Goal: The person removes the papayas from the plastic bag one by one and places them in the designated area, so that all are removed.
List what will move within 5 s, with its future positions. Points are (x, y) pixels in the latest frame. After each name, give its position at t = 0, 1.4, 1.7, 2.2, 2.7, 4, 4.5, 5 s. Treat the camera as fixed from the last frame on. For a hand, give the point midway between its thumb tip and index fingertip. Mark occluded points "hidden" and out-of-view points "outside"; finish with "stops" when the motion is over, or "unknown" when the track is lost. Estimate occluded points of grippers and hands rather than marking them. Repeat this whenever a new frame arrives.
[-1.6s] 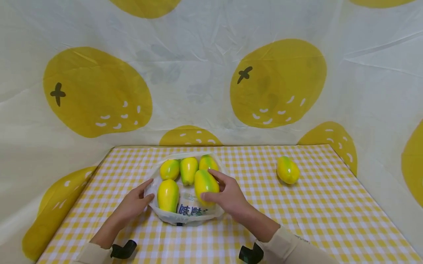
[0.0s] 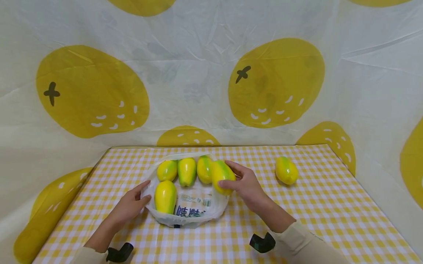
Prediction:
yellow-green papaya: (223, 177) (231, 178) (233, 178) (238, 177) (244, 178) (257, 170) (259, 170) (261, 169)
right hand: (226, 171) (235, 172) (236, 172) (241, 171) (247, 172) (259, 165) (262, 164) (264, 164)

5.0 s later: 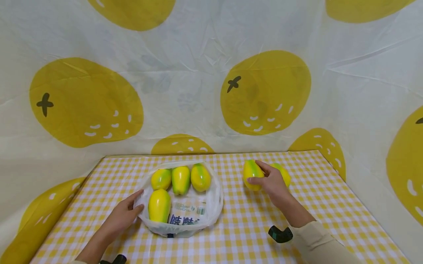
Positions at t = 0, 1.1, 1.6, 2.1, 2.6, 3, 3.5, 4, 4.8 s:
right hand: (257, 170) (258, 171) (258, 171) (259, 172) (259, 172) (258, 173) (257, 174) (256, 172) (237, 174)

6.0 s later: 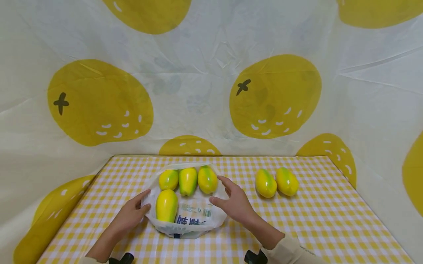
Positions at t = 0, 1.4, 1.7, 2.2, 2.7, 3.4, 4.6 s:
yellow-green papaya: (167, 206) (167, 206) (167, 206) (166, 206) (163, 206) (161, 206) (178, 198)
right hand: (217, 187) (184, 203) (180, 205) (171, 208) (165, 205) (165, 205) (184, 194)

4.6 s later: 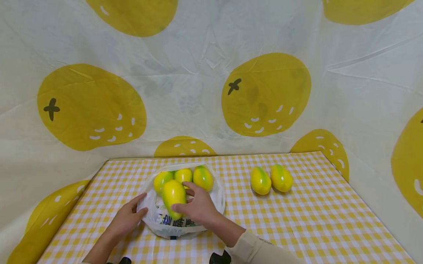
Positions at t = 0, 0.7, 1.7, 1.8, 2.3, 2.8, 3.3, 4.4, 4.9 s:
yellow-green papaya: (174, 199) (186, 195) (205, 186) (207, 185) (216, 180) (221, 178) (227, 176) (234, 176) (233, 179)
right hand: (180, 195) (192, 190) (211, 182) (213, 181) (222, 176) (228, 174) (234, 172) (241, 172) (240, 175)

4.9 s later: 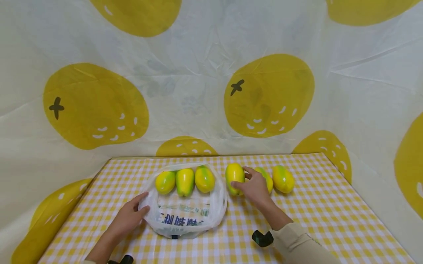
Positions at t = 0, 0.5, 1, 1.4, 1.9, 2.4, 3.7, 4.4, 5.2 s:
yellow-green papaya: (235, 180) (235, 182) (234, 184) (234, 185) (233, 186) (243, 186) stops
right hand: (242, 176) (241, 178) (240, 180) (240, 181) (238, 181) (228, 177) (204, 183) (194, 185) (187, 182)

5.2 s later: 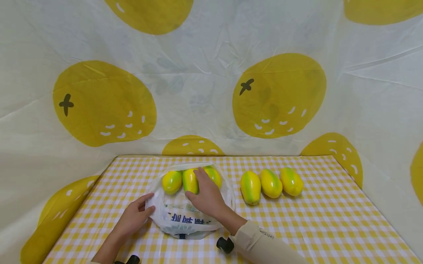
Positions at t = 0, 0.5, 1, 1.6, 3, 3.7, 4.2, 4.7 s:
yellow-green papaya: (212, 178) (212, 178) (211, 179) (210, 179) (216, 179) (222, 180) (227, 179) (232, 180)
right hand: (193, 182) (196, 179) (208, 176) (210, 177) (218, 179) (224, 181) (229, 181) (235, 181)

